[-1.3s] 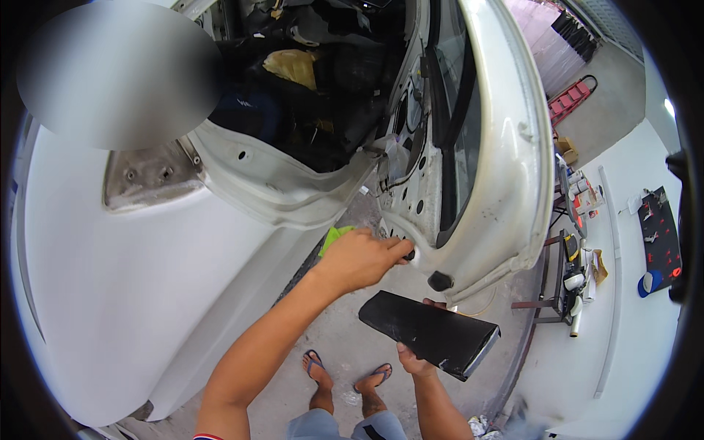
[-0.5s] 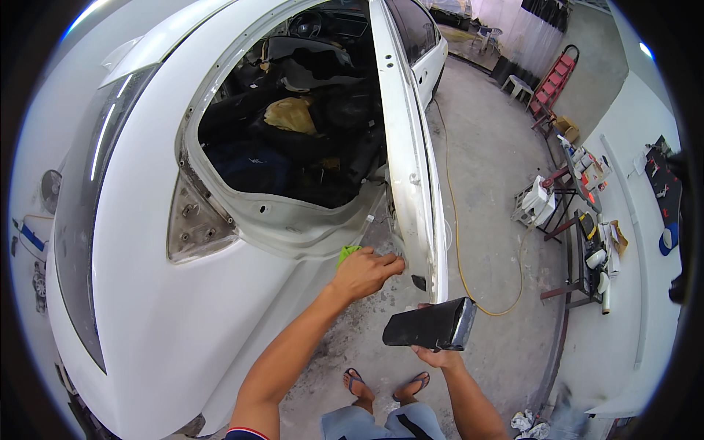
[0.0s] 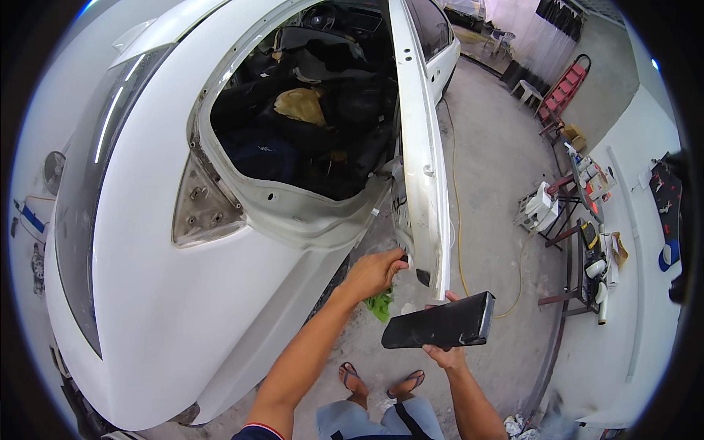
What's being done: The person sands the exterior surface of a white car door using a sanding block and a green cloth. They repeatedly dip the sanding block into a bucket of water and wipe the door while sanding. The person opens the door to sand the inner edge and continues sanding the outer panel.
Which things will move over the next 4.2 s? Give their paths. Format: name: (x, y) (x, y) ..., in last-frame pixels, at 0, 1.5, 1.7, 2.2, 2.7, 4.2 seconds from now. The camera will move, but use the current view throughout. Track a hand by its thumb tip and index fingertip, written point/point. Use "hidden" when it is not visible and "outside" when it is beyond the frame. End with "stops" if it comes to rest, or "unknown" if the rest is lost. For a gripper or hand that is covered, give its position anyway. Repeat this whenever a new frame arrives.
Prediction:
black sanding block: (439, 323) (427, 284) (404, 258) (364, 219) (363, 217) (363, 210)
green cloth: (380, 302) (288, 291) (372, 199) (350, 154) (378, 131) (365, 128)
white car door: (424, 170) (327, 152) (336, 135) stops
left hand: (408, 266)/(399, 259) (278, 233)/(267, 256) (369, 189)/(365, 181) (371, 182)/(367, 179) (379, 154)/(386, 144) (358, 135)/(375, 140)
right hand: (417, 351)/(450, 297) (431, 281)/(440, 280) (405, 248)/(413, 249) (361, 211)/(376, 212) (364, 205)/(377, 208) (360, 208)/(378, 204)

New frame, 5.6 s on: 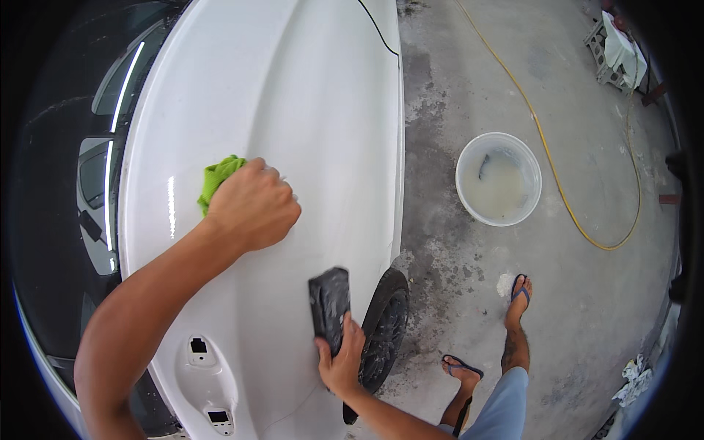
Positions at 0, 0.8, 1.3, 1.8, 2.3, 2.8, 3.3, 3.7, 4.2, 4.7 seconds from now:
black sanding block: (332, 321) (351, 262) (339, 308) (335, 324) (338, 315) (350, 289) (357, 269) (344, 316) (344, 308) (336, 313)
green cloth: (221, 179) (144, 234) (148, 253) (147, 254) (150, 261) stops
left hand: (273, 208)/(259, 218) (167, 270)/(169, 233) (168, 292)/(163, 258) (168, 294)/(161, 262) (171, 300)/(165, 271) (170, 301)/(161, 270) (166, 299)/(160, 272) (167, 297)/(163, 272) (168, 298)/(171, 276) (170, 300)/(172, 278)
right hand: (328, 300)/(360, 274) (342, 263)/(368, 239) (336, 299)/(365, 275) (331, 320)/(361, 295) (333, 310)/(363, 285) (347, 286)/(373, 264) (350, 270)/(376, 248) (340, 303)/(368, 281) (339, 294)/(369, 272) (333, 311)/(362, 283)

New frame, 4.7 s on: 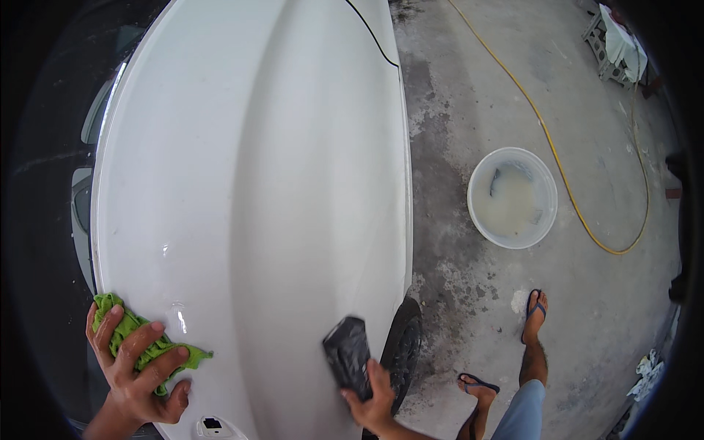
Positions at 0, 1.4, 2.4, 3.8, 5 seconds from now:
black sanding block: (351, 364) (354, 367) (356, 370) (369, 318) (342, 371)
right hand: (348, 361)/(376, 331) (349, 358)/(380, 327) (350, 368)/(378, 340) (360, 319)/(388, 291) (343, 353)/(371, 318)

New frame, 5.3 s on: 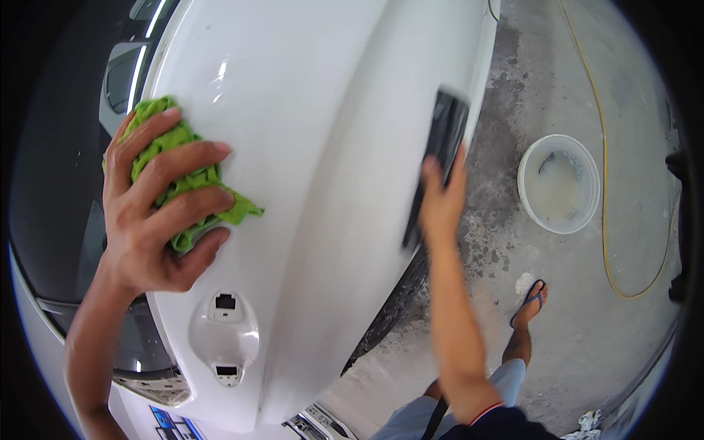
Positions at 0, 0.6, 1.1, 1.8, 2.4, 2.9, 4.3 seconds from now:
black sanding block: (437, 165) (369, 277) (381, 244) (374, 276) (440, 140) (442, 136) (355, 294)
left hand: (200, 229)/(210, 205) (209, 233)/(197, 223) (212, 232)/(196, 224) (205, 230)/(194, 222) (210, 223)/(199, 215) (205, 230)/(193, 221) (209, 230)/(195, 223)
right hand: (420, 173)/(458, 153) (365, 274)/(405, 244) (370, 249)/(415, 220) (361, 270)/(407, 236) (430, 141)/(466, 131) (424, 147)/(464, 128) (342, 287)/(383, 256)

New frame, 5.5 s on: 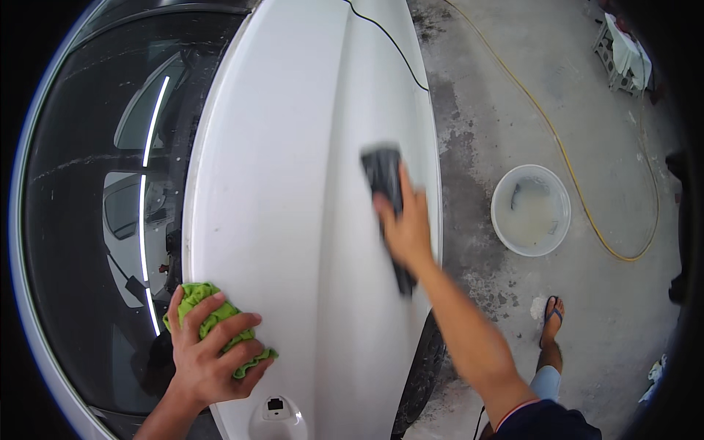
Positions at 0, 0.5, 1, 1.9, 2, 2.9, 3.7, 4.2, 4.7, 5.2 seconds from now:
black sanding block: (389, 218) (381, 244) (386, 289) (380, 333) (376, 350) (400, 299) (425, 207) (417, 256) (407, 276) (405, 292)
green cloth: (218, 328) (216, 333) (215, 334) (213, 333) (207, 324) (211, 300) (204, 307) (197, 309) (200, 294) (208, 287)
left hand: (254, 360)/(247, 354) (253, 361)/(245, 358) (249, 361)/(241, 358) (241, 354)/(237, 357) (239, 339)/(231, 351) (243, 334)/(246, 327) (236, 342)/(239, 334) (225, 339)/(227, 331) (236, 332)/(229, 322) (249, 332)/(234, 318)
right hand: (379, 239)/(404, 205) (368, 257)/(393, 214) (374, 306)/(397, 266) (368, 339)/(396, 304) (367, 349)/(396, 315) (389, 292)/(415, 263) (413, 203)/(432, 185) (407, 247)/(429, 226) (396, 274)/(422, 246) (391, 298)/(419, 266)

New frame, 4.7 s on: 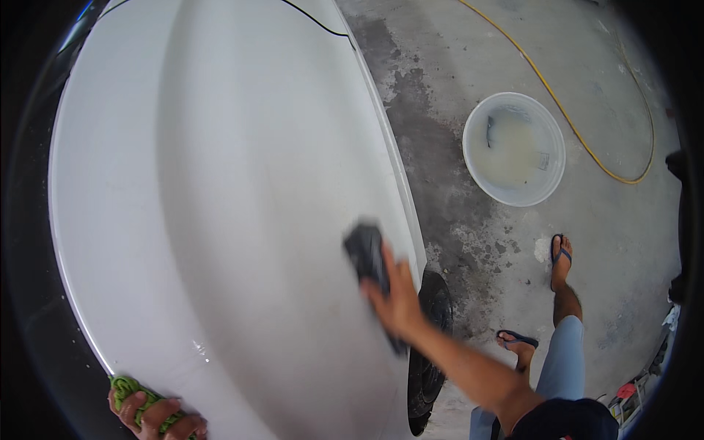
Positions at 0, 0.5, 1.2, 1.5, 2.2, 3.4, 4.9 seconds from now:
black sanding block: (374, 284) (375, 305) (393, 208) (382, 355) (413, 207) (393, 211) (363, 199)
green cloth: (148, 404) (147, 403) (142, 408) (149, 415) (165, 412) (150, 404) (158, 404)
left hand: (194, 426)/(184, 419) (201, 429)/(184, 418) (175, 426)/(160, 416) (175, 430)/(166, 425) (210, 437)/(206, 436) (179, 428)/(177, 424) (193, 423)/(193, 423)
right hand: (359, 285)/(383, 241) (361, 314)/(385, 268) (380, 205)/(399, 179) (371, 364)/(393, 323) (402, 200)/(419, 187) (379, 202)/(399, 174) (343, 183)/(368, 146)

